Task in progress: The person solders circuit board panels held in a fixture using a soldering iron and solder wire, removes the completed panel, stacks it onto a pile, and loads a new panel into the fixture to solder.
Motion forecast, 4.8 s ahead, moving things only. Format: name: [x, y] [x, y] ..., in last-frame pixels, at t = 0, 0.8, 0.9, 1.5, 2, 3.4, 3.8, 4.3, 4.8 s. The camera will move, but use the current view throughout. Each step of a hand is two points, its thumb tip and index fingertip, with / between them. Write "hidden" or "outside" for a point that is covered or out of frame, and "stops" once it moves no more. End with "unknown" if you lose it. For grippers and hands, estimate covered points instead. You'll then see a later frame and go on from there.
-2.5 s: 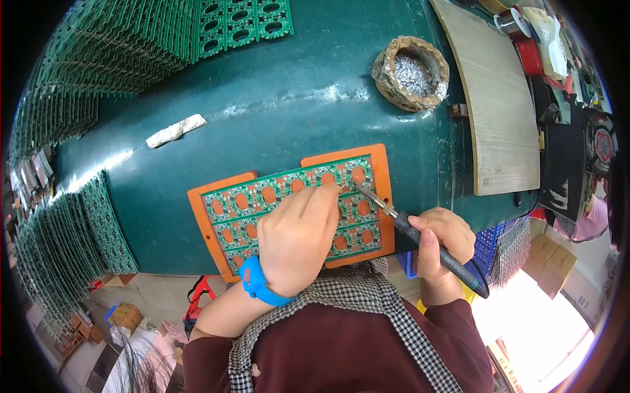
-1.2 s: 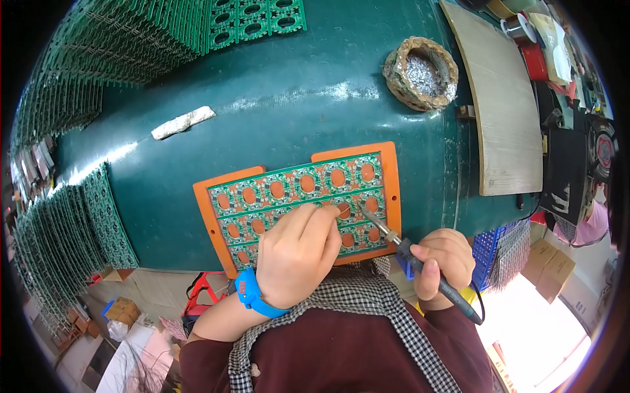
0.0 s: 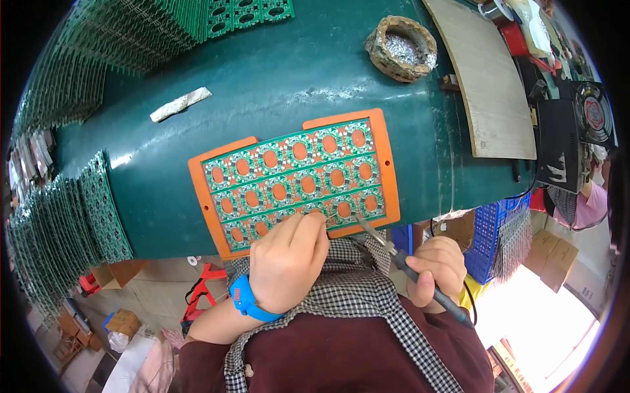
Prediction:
soldering iron: [414, 273] [417, 263] [415, 262] [428, 244] [405, 240] [389, 209] [390, 218] [386, 240] [388, 241]
solder wire: [335, 218] [330, 218] [330, 216] [326, 211] [326, 195] [308, 156] [307, 166] [313, 185] [315, 184]
left hand: [317, 226]/[322, 219] [313, 227]/[316, 219] [312, 226]/[315, 219] [301, 221]/[305, 213] [311, 206]/[311, 196] [293, 174]/[296, 155] [289, 186]/[296, 169] [297, 203]/[302, 189] [299, 204]/[304, 188]
right hand: [411, 267]/[408, 257] [421, 256]/[414, 248] [417, 254]/[411, 246] [426, 258]/[435, 229] [403, 232]/[401, 223] [382, 199]/[382, 188] [387, 212]/[386, 201] [382, 231]/[380, 224] [385, 232]/[383, 221]

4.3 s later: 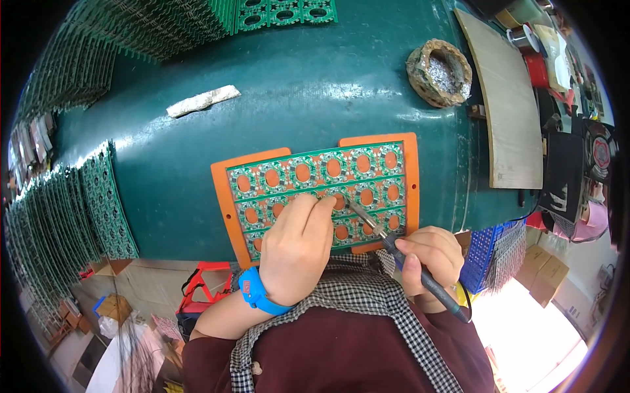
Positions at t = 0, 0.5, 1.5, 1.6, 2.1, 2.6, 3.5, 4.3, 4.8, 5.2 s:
soldering iron: [407, 258] [408, 260] [408, 283] [406, 283] [404, 283] [396, 287] [398, 267] [399, 237] [388, 236] [388, 252]
solder wire: [341, 199] [342, 198] [346, 225] [346, 225] [346, 223] [331, 235] [327, 211] [323, 179] [309, 171] [310, 186]
left hand: [322, 216]/[330, 203] [323, 216]/[331, 202] [330, 235]/[335, 227] [329, 235]/[336, 226] [327, 235]/[336, 225] [318, 243]/[320, 236] [312, 219]/[314, 214] [308, 190]/[311, 178] [295, 184]/[297, 173] [293, 200]/[299, 188]
right hand: [403, 250]/[402, 243] [406, 251]/[404, 240] [406, 272]/[404, 265] [403, 273]/[401, 266] [401, 273]/[399, 267] [392, 278]/[389, 270] [396, 258]/[395, 249] [394, 227]/[393, 218] [385, 226]/[384, 216] [388, 245]/[386, 234]

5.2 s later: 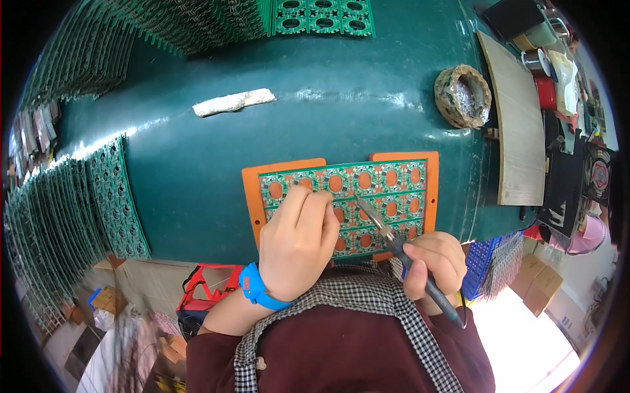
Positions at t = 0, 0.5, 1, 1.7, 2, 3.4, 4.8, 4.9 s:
soldering iron: [409, 261] [402, 277] [403, 281] [410, 261] [405, 296] [394, 295] [392, 279] [391, 280]
solder wire: [339, 196] [343, 211] [336, 221] [334, 228] [342, 239] [324, 233] [327, 226] [328, 223]
left hand: [321, 208]/[329, 197] [325, 227]/[332, 217] [319, 230]/[324, 224] [316, 236]/[322, 229] [324, 249]/[332, 242] [307, 241]/[311, 237] [313, 233]/[314, 231] [313, 232]/[316, 228]
right hand: [409, 254]/[408, 245] [400, 266]/[399, 259] [403, 269]/[401, 263] [411, 258]/[413, 247] [408, 291]/[405, 281] [394, 288]/[392, 278] [394, 275]/[390, 267] [390, 274]/[387, 266]

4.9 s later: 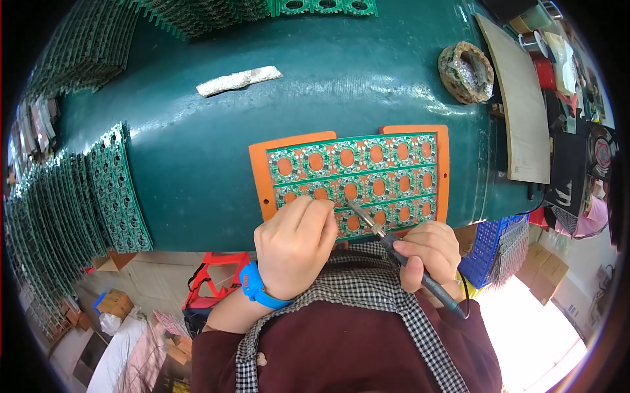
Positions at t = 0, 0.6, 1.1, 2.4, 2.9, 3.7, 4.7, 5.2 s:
soldering iron: [407, 258] [407, 229] [410, 229] [395, 223] [395, 224] [394, 261] [392, 289] [380, 284]
solder wire: [339, 202] [335, 169] [326, 166] [319, 156] [313, 156] [326, 194] [318, 225] [318, 231]
left hand: [323, 213]/[326, 207] [318, 178]/[323, 169] [311, 179]/[315, 170] [302, 172]/[307, 160] [297, 171]/[302, 162] [312, 211]/[314, 198] [307, 236]/[307, 229] [304, 240]/[304, 234]
right hand: [405, 252]/[402, 243] [405, 219]/[403, 212] [409, 222]/[407, 212] [384, 214]/[385, 201] [386, 217]/[388, 208] [387, 246]/[386, 238] [390, 280]/[387, 275] [378, 277]/[375, 271]

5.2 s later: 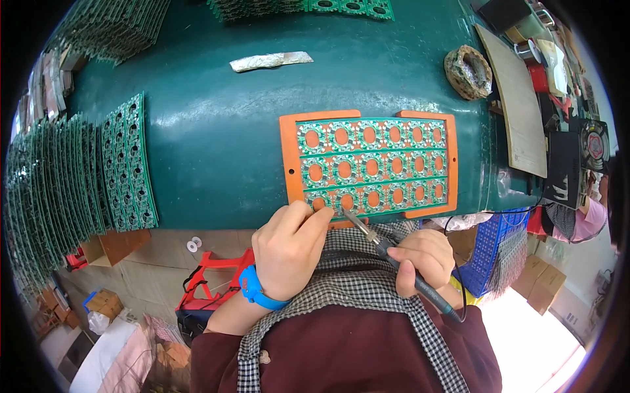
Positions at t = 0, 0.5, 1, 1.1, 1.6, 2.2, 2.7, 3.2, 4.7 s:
soldering iron: [400, 262] [402, 238] [404, 236] [405, 236] [403, 205] [398, 201] [397, 216] [389, 236] [379, 269]
solder wire: [337, 210] [330, 179] [327, 180] [327, 179] [327, 150] [313, 140] [307, 151] [322, 173] [308, 214]
left hand: [321, 221]/[323, 213] [319, 190]/[318, 179] [316, 194]/[315, 186] [314, 192]/[313, 183] [312, 161]/[315, 153] [299, 157]/[301, 144] [293, 169]/[296, 152] [308, 195]/[312, 177] [296, 224]/[297, 218]
right hand: [397, 256]/[394, 249] [398, 227]/[396, 217] [403, 229]/[399, 221] [403, 228]/[400, 219] [395, 196]/[396, 185] [388, 193]/[391, 180] [391, 207]/[390, 196] [381, 225]/[378, 215] [374, 259]/[369, 254]

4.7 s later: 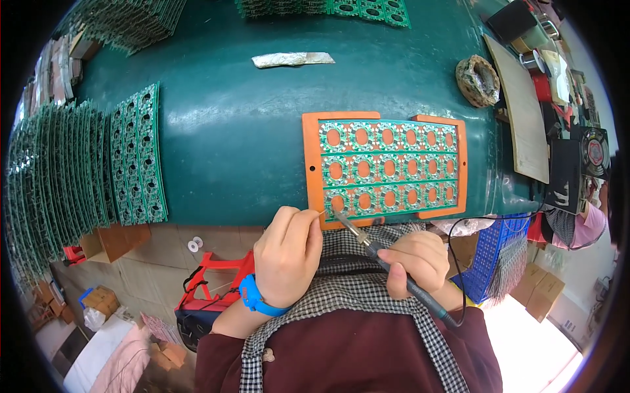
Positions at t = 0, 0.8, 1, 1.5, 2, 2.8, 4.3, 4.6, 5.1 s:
soldering iron: [394, 267] [394, 236] [395, 237] [395, 205] [394, 208] [482, 144] [450, 6] [501, 21] [580, 131]
solder wire: [324, 212] [322, 182] [326, 182] [318, 153] [315, 153] [334, 166] hidden hidden hidden
green circuit board panel: [396, 168] [396, 168] [396, 168] [396, 168] [396, 168] [389, 166] [142, 158] stops
green circuit board panel: [368, 9] [368, 9] [368, 9] [368, 9] [368, 9] [368, 9] outside outside [521, 42]
left hand: [311, 222]/[313, 216] [313, 194]/[312, 186] [315, 192]/[314, 184] [307, 163]/[307, 157] [306, 165]/[305, 155] [330, 172]/[321, 178] [151, 212]/[152, 226] stops
right hand: [389, 257]/[385, 252] [389, 229]/[387, 219] [388, 229]/[384, 220] [393, 198]/[392, 187] [393, 204]/[391, 193] [469, 139]/[471, 127] outside [478, 6]/[491, 1] [559, 97]/[574, 91]

